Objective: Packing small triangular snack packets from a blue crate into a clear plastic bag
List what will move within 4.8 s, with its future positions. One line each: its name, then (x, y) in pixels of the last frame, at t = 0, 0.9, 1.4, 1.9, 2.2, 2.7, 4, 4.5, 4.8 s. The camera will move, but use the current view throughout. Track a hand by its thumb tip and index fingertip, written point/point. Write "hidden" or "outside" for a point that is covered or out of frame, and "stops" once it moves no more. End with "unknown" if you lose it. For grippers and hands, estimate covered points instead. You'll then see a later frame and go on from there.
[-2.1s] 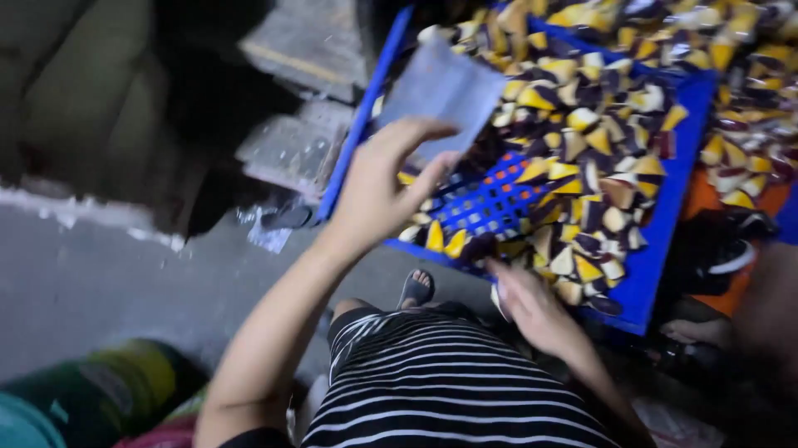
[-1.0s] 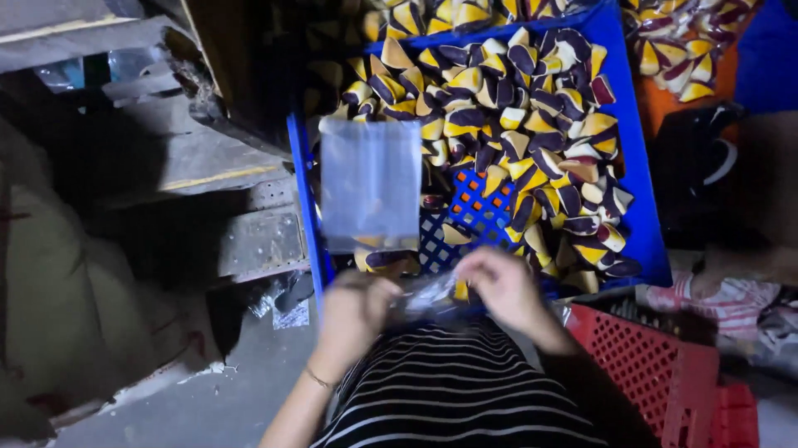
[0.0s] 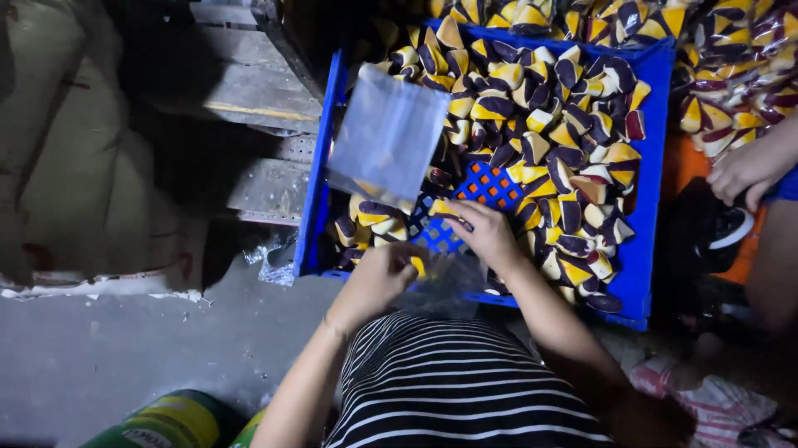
clear plastic bag: (443, 284) (403, 258) (448, 237) (437, 256) (391, 251) (350, 267) (419, 254) (417, 266) (357, 257)
yellow and purple triangular snack: (444, 209) (439, 221) (428, 252) (413, 292) (365, 292) (322, 303) (402, 300) (415, 305) (341, 299)
yellow and purple triangular snack: hidden hidden hidden hidden hidden (537, 124) (407, 247) (398, 257) (311, 254)
left hand: (416, 272)/(430, 258) (372, 259)/(394, 252) (448, 280)/(470, 285) (444, 267)/(445, 261) (376, 248)/(376, 241) (330, 260)/(328, 262) (425, 267)/(429, 246) (439, 263)/(425, 233) (333, 255)/(348, 224)
right hand: (446, 217)/(443, 200) (444, 230)/(438, 217) (408, 261)/(411, 236) (423, 295)/(427, 279) (513, 162)/(538, 138) (523, 148)/(531, 123) (422, 254)/(426, 238) (423, 277)/(419, 247) (492, 142)/(509, 118)

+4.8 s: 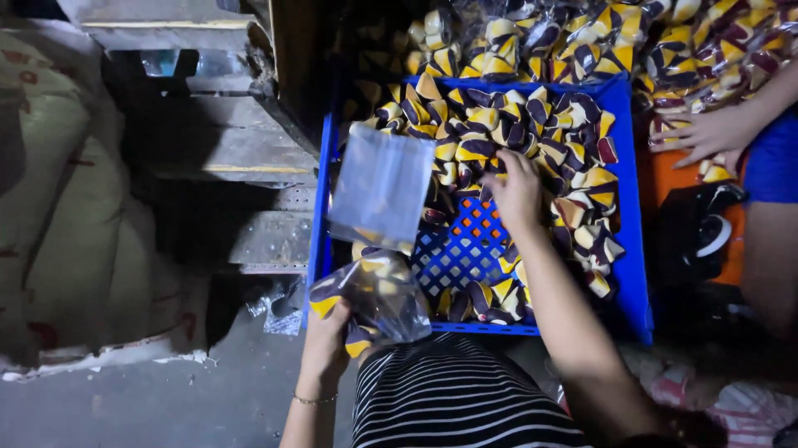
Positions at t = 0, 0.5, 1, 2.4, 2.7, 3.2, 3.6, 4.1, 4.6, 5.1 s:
stack of clear plastic bags: (383, 188) (383, 188) (383, 188) (383, 188) (383, 188) (383, 188) (404, 190) (481, 249) stops
clear plastic bag: (372, 302) (348, 282) (356, 261) (481, 260) (708, 188) (678, 179) hidden hidden hidden hidden
clear plastic bag: hidden hidden hidden hidden hidden hidden hidden (484, 257) (421, 360) (368, 330)
yellow and purple triangular snack: (358, 343) (328, 327) (334, 306) (485, 299) (681, 219) hidden hidden hidden hidden hidden
yellow and purple triangular snack: (325, 302) (312, 277) (321, 255) (442, 275) (679, 163) hidden hidden hidden hidden hidden
yellow and purple triangular snack: (494, 165) (498, 178) (461, 232) hidden hidden hidden hidden hidden hidden hidden
left hand: (347, 302)/(357, 270) (332, 280)/(349, 265) (351, 250)/(353, 240) (466, 279)/(442, 246) (318, 284)/(294, 251) (355, 238)/(355, 227) (386, 251)/(389, 239) (484, 265)/(487, 259) (381, 334)/(385, 340) (330, 335)/(344, 314)
right hand: (483, 180)/(495, 157) (495, 195)/(479, 181) (470, 242)/(460, 223) (506, 241)/(508, 241) (746, 184)/(747, 191) (519, 186)/(522, 172) (439, 224)/(440, 213) (503, 273)/(507, 236) (443, 307)/(454, 318) (376, 210)/(368, 201)

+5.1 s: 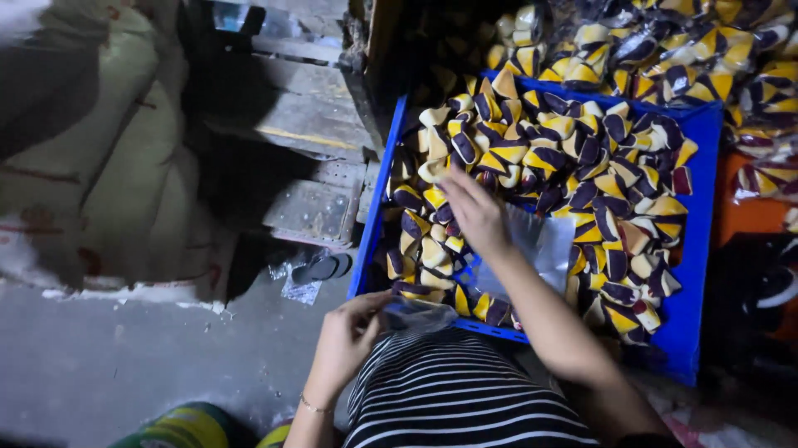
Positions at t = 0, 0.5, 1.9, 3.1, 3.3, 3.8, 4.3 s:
clear plastic bag: (415, 317) (414, 286) (472, 331) (344, 230) (363, 223) (388, 252) (357, 288)
yellow and purple triangular snack: hidden (473, 145) (465, 356) (318, 258) (333, 250) (381, 285) (359, 329)
yellow and purple triangular snack: hidden hidden hidden (425, 177) (430, 169) (358, 252) (328, 297)
left hand: (378, 315)/(394, 297) (380, 279)/(404, 268) (455, 314)/(464, 311) (320, 219)/(322, 217) (335, 213)/(336, 211) (389, 256)/(386, 237) (356, 296)/(346, 281)
right hand: (438, 198)/(434, 188) (458, 154)/(470, 135) (480, 357)/(469, 345) (434, 180)/(422, 168) (434, 182)/(432, 161) (421, 219)/(425, 210) (434, 196)/(434, 178)

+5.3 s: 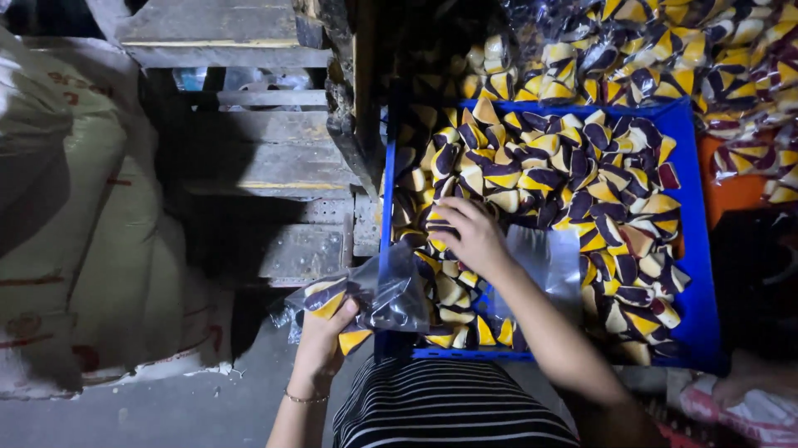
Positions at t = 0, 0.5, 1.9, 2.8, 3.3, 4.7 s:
clear plastic bag: (359, 301) (379, 293) (389, 283) (530, 263) (787, 219) hidden
yellow and purple triangular snack: (353, 339) (365, 335) (376, 329) (498, 293) (747, 237) hidden
yellow and purple triangular snack: (327, 301) (337, 298) (345, 297) (474, 246) hidden hidden
yellow and purple triangular snack: (441, 221) (434, 220) (422, 206) hidden hidden hidden
left hand: (356, 302)/(356, 280) (369, 287)/(357, 280) (375, 281)/(370, 268) (506, 243)/(497, 235) (539, 301)/(537, 297) (396, 304)/(414, 297)
right hand: (431, 233)/(433, 211) (435, 233)/(431, 212) (430, 231)/(424, 205) (555, 298)/(624, 268) outside (472, 232)/(486, 210)

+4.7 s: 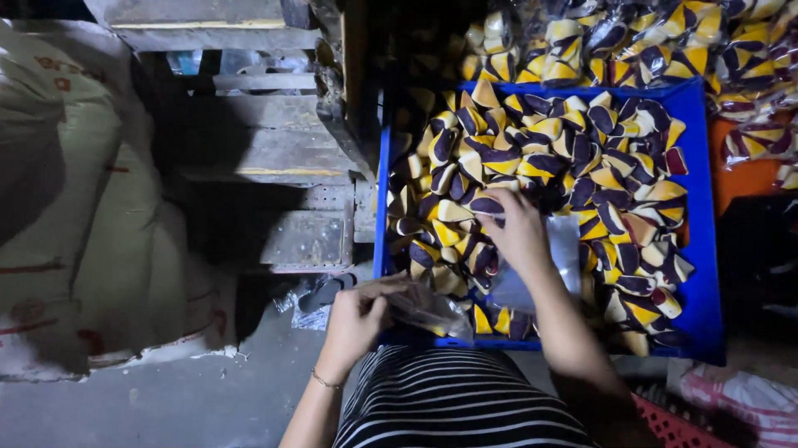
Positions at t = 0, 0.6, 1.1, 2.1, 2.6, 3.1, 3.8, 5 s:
clear plastic bag: (424, 307) (466, 294) (491, 305) (394, 336) (359, 300) (346, 293) (438, 319) (392, 297)
yellow and purple triangular snack: (487, 205) (445, 211) (452, 274) (377, 356) (349, 332) (344, 331) (415, 347) (391, 326)
yellow and purple triangular snack: hidden hidden hidden hidden hidden hidden (483, 211) (370, 283)
left hand: (389, 296)/(408, 288) (424, 283)/(438, 266) (481, 299)/(483, 272) (375, 318)/(373, 319) (349, 296)/(349, 306) (337, 295)/(345, 291) (407, 309)/(405, 308) (409, 295)/(401, 271)
right hand: (470, 220)/(484, 198) (450, 219)/(443, 203) (478, 281)/(469, 273) (429, 236)/(416, 232) (420, 184)/(424, 177) (452, 163)/(425, 144) (480, 221)/(486, 201) (411, 264)/(410, 250)

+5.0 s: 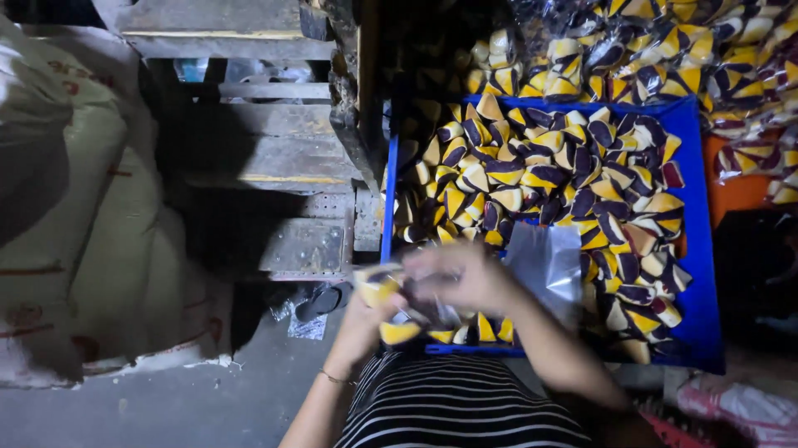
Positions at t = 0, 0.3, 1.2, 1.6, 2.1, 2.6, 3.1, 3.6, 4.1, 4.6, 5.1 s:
clear plastic bag: (405, 299) (341, 283) (406, 338) (523, 337) (693, 332) (769, 255) (786, 269) hidden hidden hidden hidden
clear plastic bag: hidden hidden hidden hidden hidden (537, 269) (558, 298) (442, 295) (465, 310) (482, 333) (499, 359)
yellow and purple triangular snack: (399, 331) (335, 322) (391, 369) (500, 346) (607, 342) hidden hidden hidden hidden hidden hidden
yellow and purple triangular snack: (378, 287) (310, 279) (359, 325) (466, 307) (573, 298) hidden hidden hidden hidden hidden hidden
yellow and purple triangular snack: hidden hidden (451, 202) (512, 297) hidden hidden hidden hidden hidden hidden hidden
yellow and purple triangular snack: hidden hidden hidden hidden hidden hidden hidden hidden (489, 195) (493, 218) (516, 230)
left hand: (417, 300)/(408, 277) (335, 295)/(338, 276) (393, 332)/(387, 304) (498, 316)/(462, 285) (594, 297)/(575, 268) (551, 297)/(543, 295) (572, 300)/(562, 291) (410, 288)/(406, 288) (419, 299)/(438, 296) (434, 322)/(457, 319) (456, 349)/(468, 344)
right hand: (419, 269)/(419, 256) (444, 214)/(444, 187) (447, 222)/(449, 194) (516, 313)/(509, 274) (630, 309)/(654, 305) (783, 236)/(786, 231) (560, 300)/(571, 266) (488, 281)/(484, 282) (486, 196)/(496, 191) (489, 227)/(495, 211) (507, 228)/(517, 220)

